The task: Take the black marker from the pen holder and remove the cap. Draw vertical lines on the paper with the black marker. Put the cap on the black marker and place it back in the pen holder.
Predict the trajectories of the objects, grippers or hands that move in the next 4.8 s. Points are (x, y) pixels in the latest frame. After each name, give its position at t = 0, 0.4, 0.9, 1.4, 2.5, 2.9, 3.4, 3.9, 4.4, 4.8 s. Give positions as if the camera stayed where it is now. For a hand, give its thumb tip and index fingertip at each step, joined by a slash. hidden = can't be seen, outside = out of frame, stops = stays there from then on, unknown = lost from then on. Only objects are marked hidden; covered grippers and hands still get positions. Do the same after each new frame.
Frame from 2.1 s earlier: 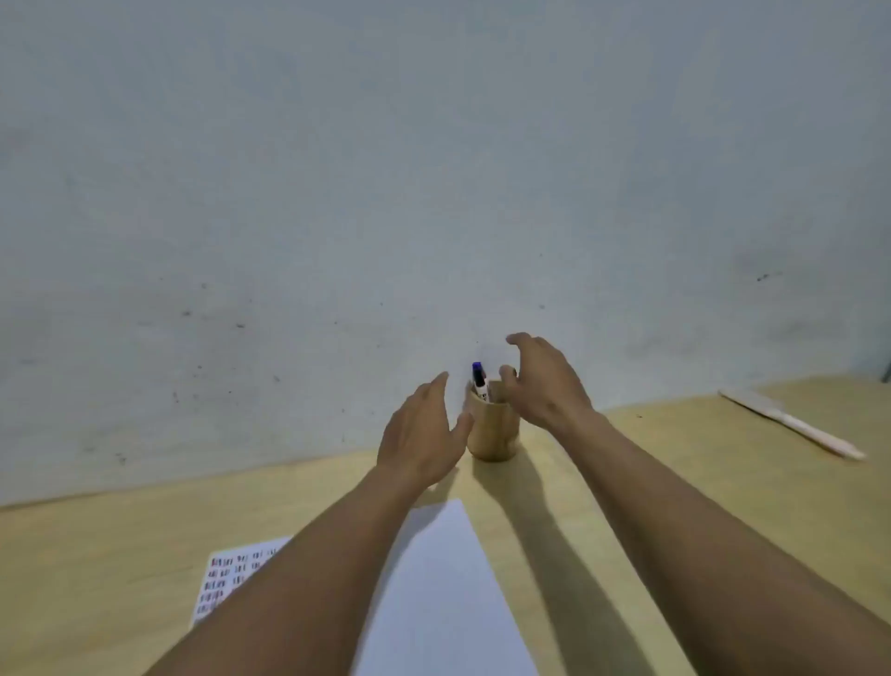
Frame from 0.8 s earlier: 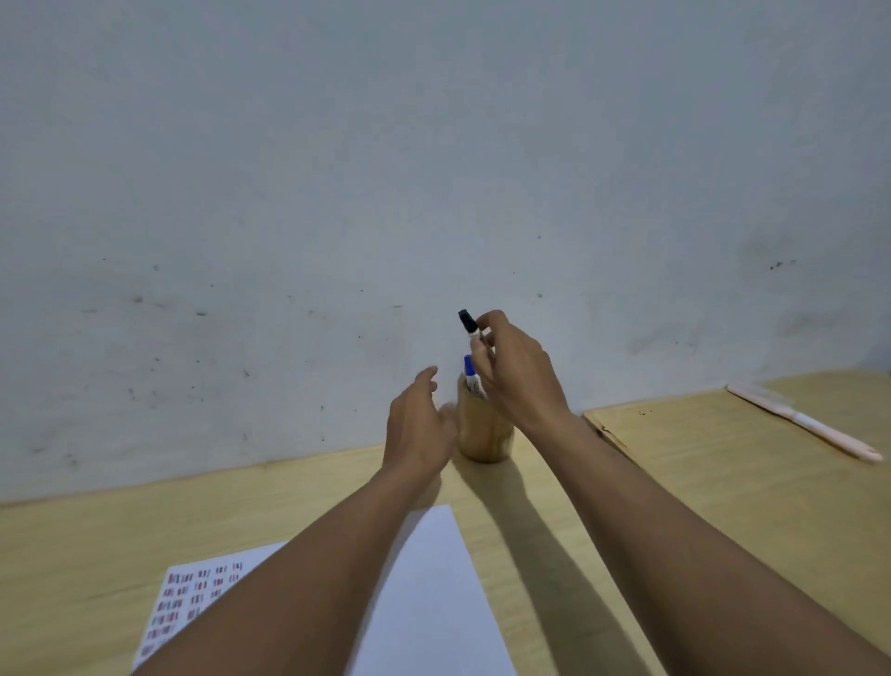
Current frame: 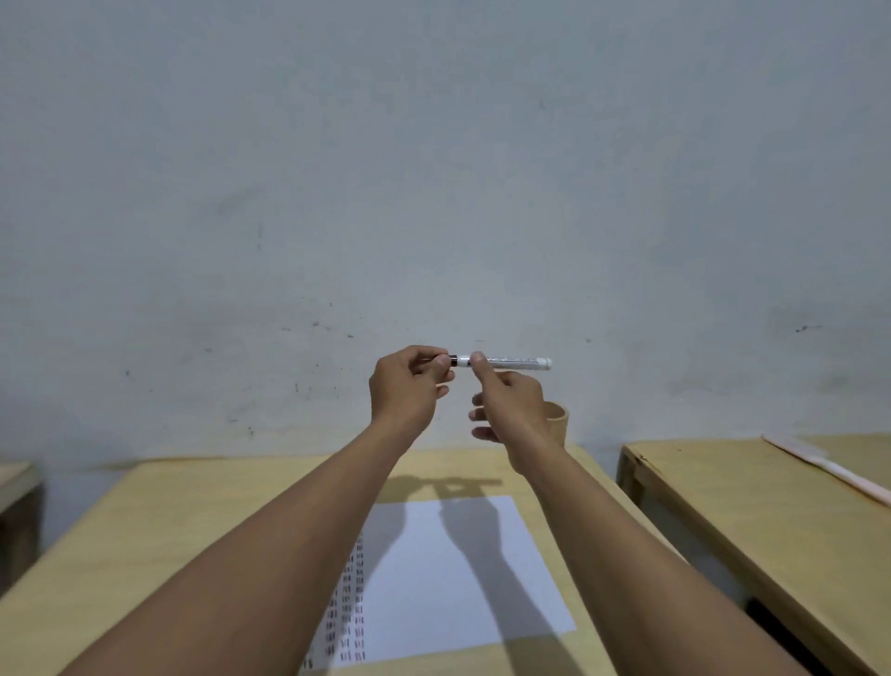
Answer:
black marker: (498, 362) (453, 384) (422, 434) (410, 449) (399, 479) (411, 465) (409, 458) (433, 437) (437, 427) (440, 432)
black marker cap: (450, 361) (405, 386) (311, 483) (296, 498) (294, 501) (294, 501) (329, 476) (369, 448) (383, 433) (390, 431)
left hand: (440, 360)/(445, 360) (394, 384)/(399, 390) (299, 476)/(313, 479) (289, 502)/(289, 474) (286, 528)/(281, 503) (301, 498)/(291, 469) (321, 468)/(323, 462) (360, 445)/(364, 445) (373, 428)/(378, 431) (381, 423)/(386, 428)
right hand: (478, 354)/(471, 382) (426, 374)/(415, 386) (395, 430)/(388, 442) (381, 460)/(383, 471) (381, 496)/(387, 512) (380, 468)/(390, 480) (388, 459)/(384, 468) (408, 430)/(405, 438) (409, 421)/(409, 431) (415, 422)/(413, 432)

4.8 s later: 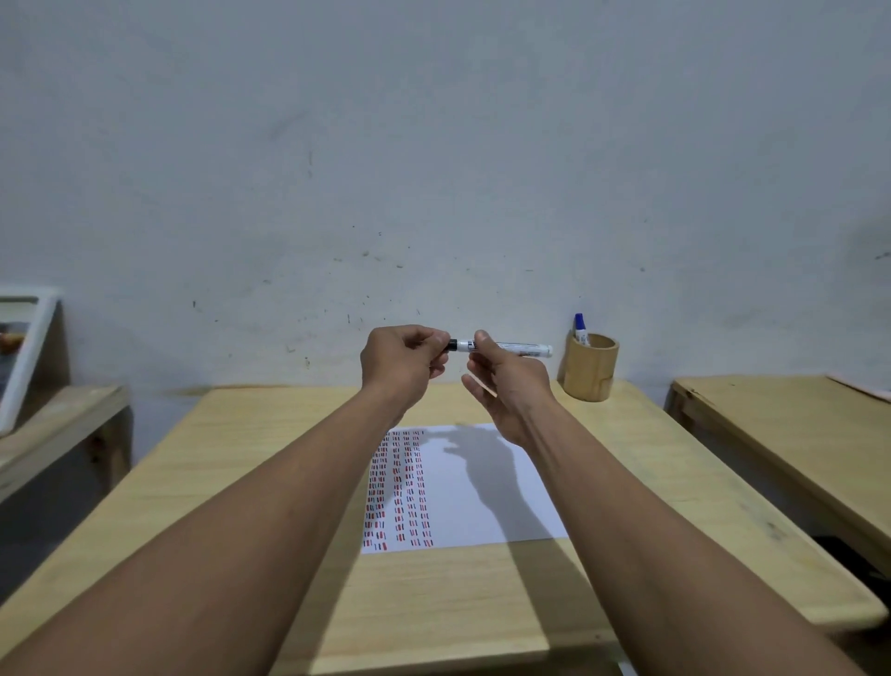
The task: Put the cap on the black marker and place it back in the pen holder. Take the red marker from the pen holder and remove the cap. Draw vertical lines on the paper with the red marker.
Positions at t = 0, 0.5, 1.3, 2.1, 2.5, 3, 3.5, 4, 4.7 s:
black marker: (498, 347) (526, 335) (607, 315) (593, 338) stops
black marker cap: (450, 344) (499, 319) (615, 289) (593, 322) stops
red marker: hidden hidden hidden hidden (607, 333) (612, 324) (586, 289) (544, 290) (482, 326)
red marker cap: hidden hidden hidden hidden (606, 316) (618, 302) (574, 278) (504, 294) hidden
left hand: (440, 338)/(446, 343) (497, 296)/(503, 307) (601, 372)/(565, 345) (604, 375)/(584, 351) (610, 372)/(581, 346) (610, 376)/(570, 339) (545, 287)/(548, 275) (493, 290)/(498, 291) (393, 345)/(389, 354)
right hand: (473, 337)/(471, 348) (520, 343)/(522, 344) (605, 311)/(605, 311) (611, 323)/(581, 314) (613, 333)/(601, 311) (617, 310)/(614, 303) (583, 283)/(580, 283) (536, 286)/(541, 311) (447, 331)/(445, 336)

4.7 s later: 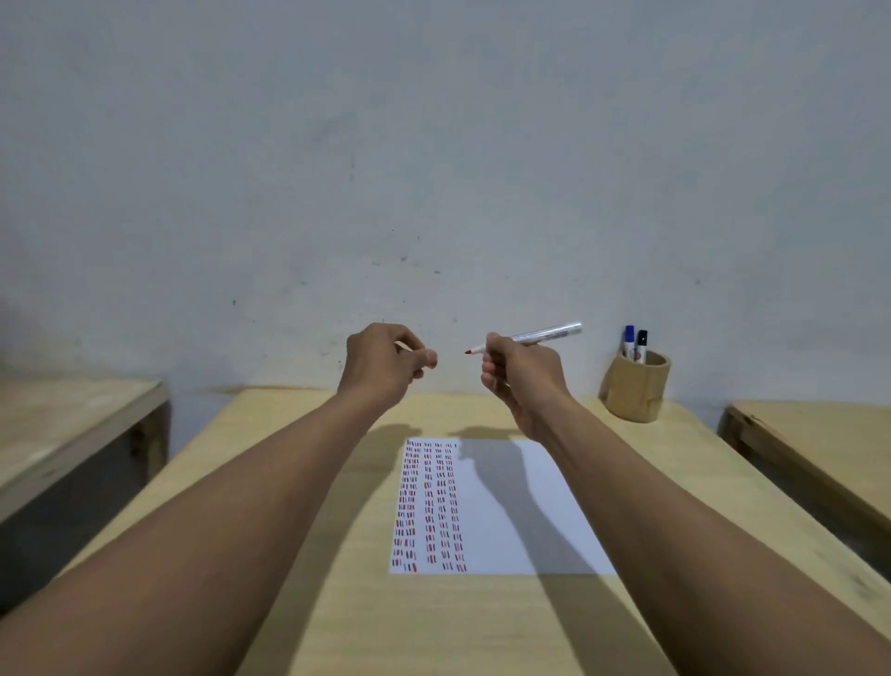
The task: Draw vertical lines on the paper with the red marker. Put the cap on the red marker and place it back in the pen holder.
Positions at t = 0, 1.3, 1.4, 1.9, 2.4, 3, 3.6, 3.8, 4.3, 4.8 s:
red marker: (525, 339) (498, 413) (494, 415) (494, 418) (501, 414) (507, 400) (531, 380) (538, 379) (542, 368) (595, 342)
red marker cap: hidden (392, 443) (392, 443) (392, 443) (392, 443) (429, 419) (473, 388) (483, 379) (519, 360) (586, 316)
left hand: (429, 355)/(425, 364) (378, 467)/(376, 462) (377, 467)/(375, 464) (377, 468)/(373, 460) (371, 464)/(371, 460) (405, 424)/(405, 417) (465, 382)/(469, 381) (473, 375)/(481, 374) (509, 349)/(519, 349) (543, 315)/(556, 320)
right hand: (487, 342)/(485, 347) (473, 426)/(474, 439) (471, 429)/(473, 443) (470, 432)/(476, 451) (475, 426)/(475, 442) (484, 401)/(479, 411) (500, 374)/(496, 385) (507, 368)/(505, 379) (544, 361)/(551, 359) (595, 348)/(594, 356)

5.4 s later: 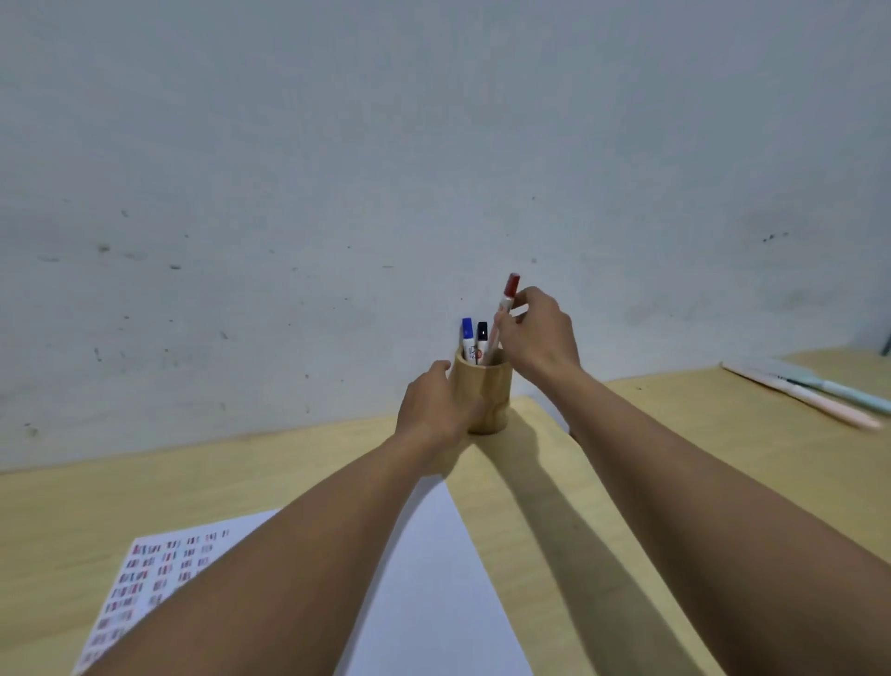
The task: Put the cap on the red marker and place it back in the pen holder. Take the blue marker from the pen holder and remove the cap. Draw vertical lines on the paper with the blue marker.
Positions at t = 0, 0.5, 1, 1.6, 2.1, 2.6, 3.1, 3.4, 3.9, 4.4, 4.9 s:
red marker: (501, 319) hidden hidden hidden (504, 354) stops
red marker cap: (512, 284) hidden hidden hidden (510, 338) stops
blue marker: (469, 346) (471, 342) (468, 336) (425, 311) (382, 340) (319, 350) (250, 399) (249, 432) (290, 470) (283, 477) (284, 479)
blue marker cap: (466, 328) (470, 327) (466, 317) (403, 295) (338, 324) (232, 353) (98, 500) (96, 520) (93, 551) stops
left hand: (494, 393)/(455, 368) (479, 407)/(474, 379) (465, 404)/(464, 376) (392, 298)/(383, 290) (323, 314)/(332, 307) (206, 346)/(219, 355) (84, 481)/(99, 492) (77, 547)/(95, 534) (42, 607)/(63, 588) (61, 601)/(65, 551) (62, 603)/(67, 554)
right hand: (505, 298)/(508, 303) (487, 343)/(488, 341) (473, 339)/(476, 346) (426, 310)/(425, 309) (373, 328)/(396, 334) (254, 332)/(246, 358) (187, 413)/(188, 435) (190, 453)/(192, 469) (246, 496)/(252, 513) (235, 505)/(255, 523) (240, 508)/(251, 539)

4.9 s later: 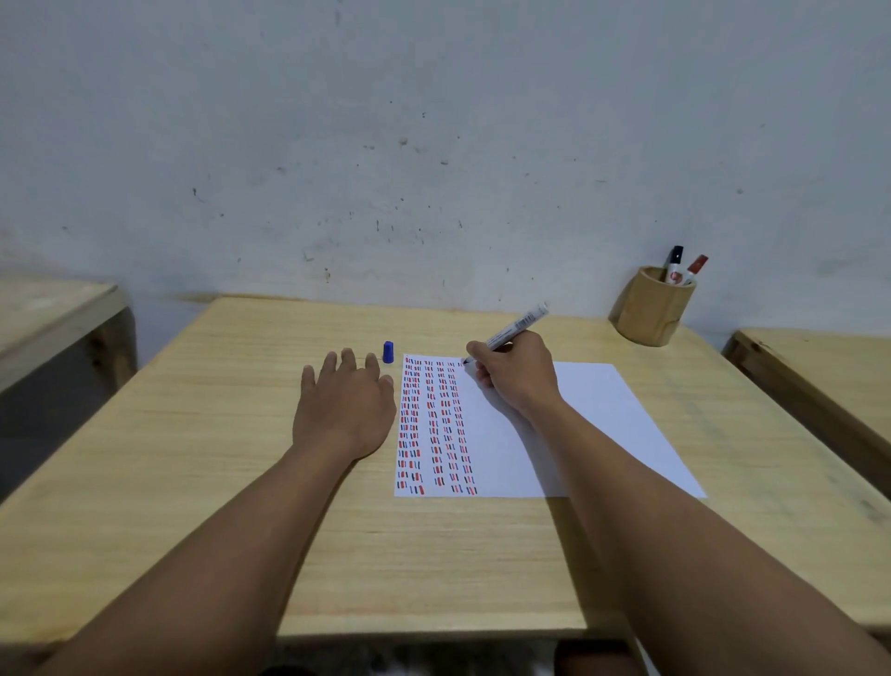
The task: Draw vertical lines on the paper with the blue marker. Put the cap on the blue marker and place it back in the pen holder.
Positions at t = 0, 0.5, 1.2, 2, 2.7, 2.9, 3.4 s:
blue marker: (508, 334) (512, 332) (531, 300) (578, 270) (627, 243) (687, 217) (705, 236)
blue marker cap: (388, 351) (388, 351) (432, 314) (513, 264) (602, 210) (690, 174) (733, 199)
left hand: (381, 374)/(367, 352) (377, 374)/(366, 361) (420, 308)/(429, 308) (503, 254)/(509, 262) (593, 174)/(598, 204) (625, 214)/(622, 225) (683, 297)/(648, 278)
right hand: (475, 348)/(481, 371) (479, 344)/(482, 365) (500, 297)/(493, 307) (540, 253)/(532, 265) (618, 250)/(614, 253) (680, 215)/(668, 229) (709, 229)/(707, 230)

